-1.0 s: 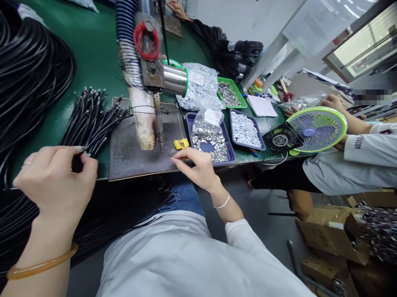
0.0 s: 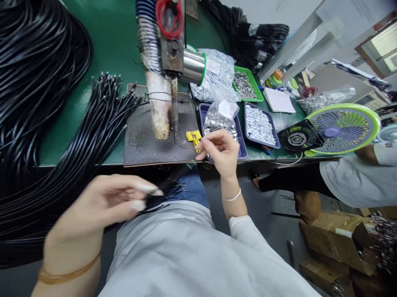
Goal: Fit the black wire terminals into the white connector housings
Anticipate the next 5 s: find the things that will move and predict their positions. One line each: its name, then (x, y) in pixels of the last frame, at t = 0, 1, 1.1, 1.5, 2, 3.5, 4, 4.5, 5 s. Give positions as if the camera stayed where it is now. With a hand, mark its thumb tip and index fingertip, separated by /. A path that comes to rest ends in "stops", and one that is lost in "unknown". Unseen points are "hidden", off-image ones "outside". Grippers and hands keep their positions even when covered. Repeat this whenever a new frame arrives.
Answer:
black cable: hidden (189, 189) (186, 178) (167, 163) (167, 164) (163, 157) stops
small metal connector: hidden (216, 136) (216, 137) (219, 139) (182, 156) (179, 151) stops
right hand: (202, 142)/(203, 143) (216, 137)/(218, 140) (217, 139)/(218, 141) (217, 140)/(220, 143) (185, 159)/(184, 159) (184, 160)/(183, 160) (181, 154)/(181, 155) (185, 158)/(184, 158) (184, 156)/(183, 157)

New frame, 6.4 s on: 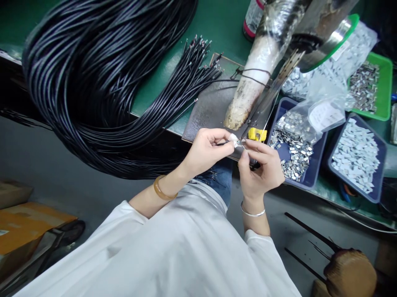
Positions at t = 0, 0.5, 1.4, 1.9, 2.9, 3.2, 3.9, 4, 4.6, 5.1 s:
black cable: (222, 142) (222, 142) (221, 142) (222, 155) (220, 146) (221, 143) (222, 143) (222, 142) (222, 152) (199, 178)
small metal connector: (241, 143) (242, 142) (240, 143) (244, 153) (242, 143) (244, 140) (242, 142) (243, 141) (242, 151) hidden
left hand: (236, 145)/(236, 149) (236, 144)/(235, 148) (235, 144)/(235, 149) (238, 157)/(236, 163) (238, 148)/(240, 148) (238, 145)/(240, 145) (240, 146)/(237, 147) (242, 146)/(237, 145) (236, 156)/(235, 158) (190, 115)/(194, 113)
right hand: (243, 152)/(244, 152) (243, 151)/(245, 152) (241, 150)/(242, 151) (250, 154)/(254, 156) (243, 153)/(245, 153) (243, 148)/(244, 148) (242, 150)/(243, 150) (243, 149)/(243, 150) (252, 154)/(255, 154) (265, 174)/(272, 173)

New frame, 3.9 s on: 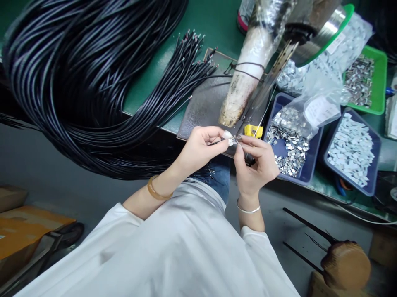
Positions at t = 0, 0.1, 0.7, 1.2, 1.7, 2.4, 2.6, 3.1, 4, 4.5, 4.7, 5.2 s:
black cable: (217, 140) (217, 140) (217, 150) (195, 176) hidden hidden hidden hidden hidden hidden hidden hidden
black cable: hidden hidden hidden (183, 106) (181, 112) (220, 156) (220, 157) (221, 160) (215, 148) (218, 141) stops
small metal connector: (238, 139) (238, 138) (238, 149) hidden hidden hidden hidden hidden hidden hidden hidden hidden
small metal connector: hidden hidden hidden hidden (277, 142) (263, 157) (241, 152) (239, 158) (239, 145) (238, 141) stops
left hand: (236, 143)/(232, 145) (238, 143)/(233, 143) (232, 154)/(231, 156) (184, 113)/(189, 111) (189, 115)/(188, 117) (238, 159)/(228, 160) (245, 163)/(234, 161) (234, 162)/(236, 163) (233, 151)/(233, 151) (232, 145)/(233, 146) (232, 141)/(233, 143) (232, 142)/(235, 143)
right hand: (238, 147)/(239, 147) (239, 146)/(239, 147) (248, 151)/(251, 151) (260, 170)/(268, 170) (276, 146)/(278, 148) (263, 156)/(267, 162) (243, 156)/(241, 158) (242, 161)/(239, 160) (246, 156)/(246, 155) (237, 151)/(238, 153) (239, 148)/(239, 148) (237, 149)/(239, 150)

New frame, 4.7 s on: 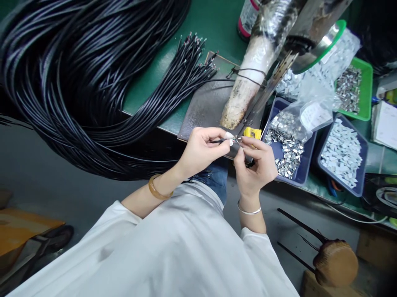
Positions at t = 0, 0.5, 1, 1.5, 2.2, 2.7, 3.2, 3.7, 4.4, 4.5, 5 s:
black cable: (218, 140) (218, 141) (218, 144) (218, 139) (219, 142) (217, 143) (217, 151) (216, 153) (219, 144) (218, 144) (218, 149)
small metal connector: (239, 140) (238, 142) (238, 142) (239, 138) (238, 141) (237, 142) (240, 151) (239, 152) (239, 140) (238, 141) (238, 146)
left hand: (232, 143)/(234, 145) (233, 144)/(235, 145) (234, 146)/(235, 146) (237, 143)/(235, 144) (234, 145)/(234, 147) (231, 145)/(232, 147) (234, 154)/(233, 156) (231, 154)/(232, 154) (234, 145)/(236, 145) (233, 145)/(235, 145) (233, 150)/(232, 152)

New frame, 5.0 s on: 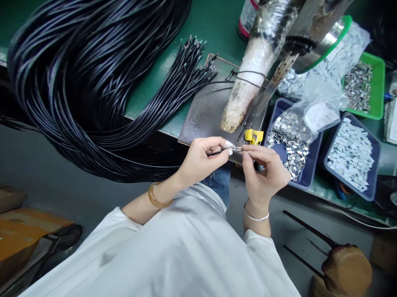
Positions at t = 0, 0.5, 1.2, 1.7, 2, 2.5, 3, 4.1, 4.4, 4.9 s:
black cable: (218, 152) (218, 147) (218, 149) (217, 154) (216, 155) (200, 160) hidden hidden hidden hidden
black cable: hidden hidden hidden hidden hidden hidden (169, 113) (173, 91) (222, 186) (209, 191)
small metal connector: hidden hidden hidden hidden hidden hidden (283, 143) (292, 149) (277, 153) (278, 154)
left hand: (233, 153)/(232, 155) (232, 148)/(234, 148) (234, 150)/(231, 152) (230, 153)/(230, 156) (225, 156)/(228, 155) (213, 161)/(216, 154) (177, 118)/(170, 101) (187, 95)/(190, 92) (234, 192)/(233, 197) (231, 196)/(222, 198)
right hand: (242, 154)/(243, 154) (238, 147)/(239, 148) (238, 150)/(240, 151) (239, 151)/(240, 154) (239, 153)/(239, 156) unknown

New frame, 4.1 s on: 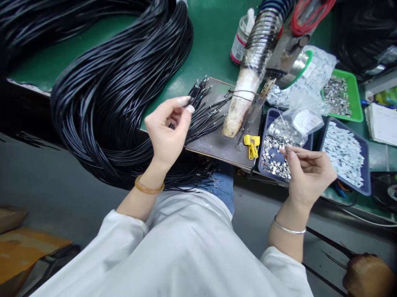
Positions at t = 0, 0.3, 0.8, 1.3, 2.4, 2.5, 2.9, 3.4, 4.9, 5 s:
black cable: (185, 107) (228, 185) (216, 194) (220, 158) (220, 162) (220, 162) (223, 166) (219, 152) (222, 149) (222, 149)
small metal connector: (286, 149) (272, 152) (273, 153) (253, 154) (239, 161) (239, 161) (240, 161) (252, 149) (239, 146) (239, 147)
left hand: (197, 110)/(198, 107) (240, 188)/(238, 194) (236, 197)/(228, 201) (237, 160)/(232, 166) (237, 168)/(233, 171) (236, 167)/(232, 171) (234, 165)/(238, 167) (233, 158)/(232, 155) (238, 149)/(234, 153) (237, 149)/(234, 153)
right hand: (287, 152)/(293, 156) (270, 156)/(276, 160) (275, 155)/(275, 155) (257, 158)/(255, 158) (240, 164)/(239, 164) (240, 164)/(238, 164) (241, 165)/(240, 165) (256, 157)/(251, 154) (239, 155)/(240, 154) (240, 155)/(240, 153)

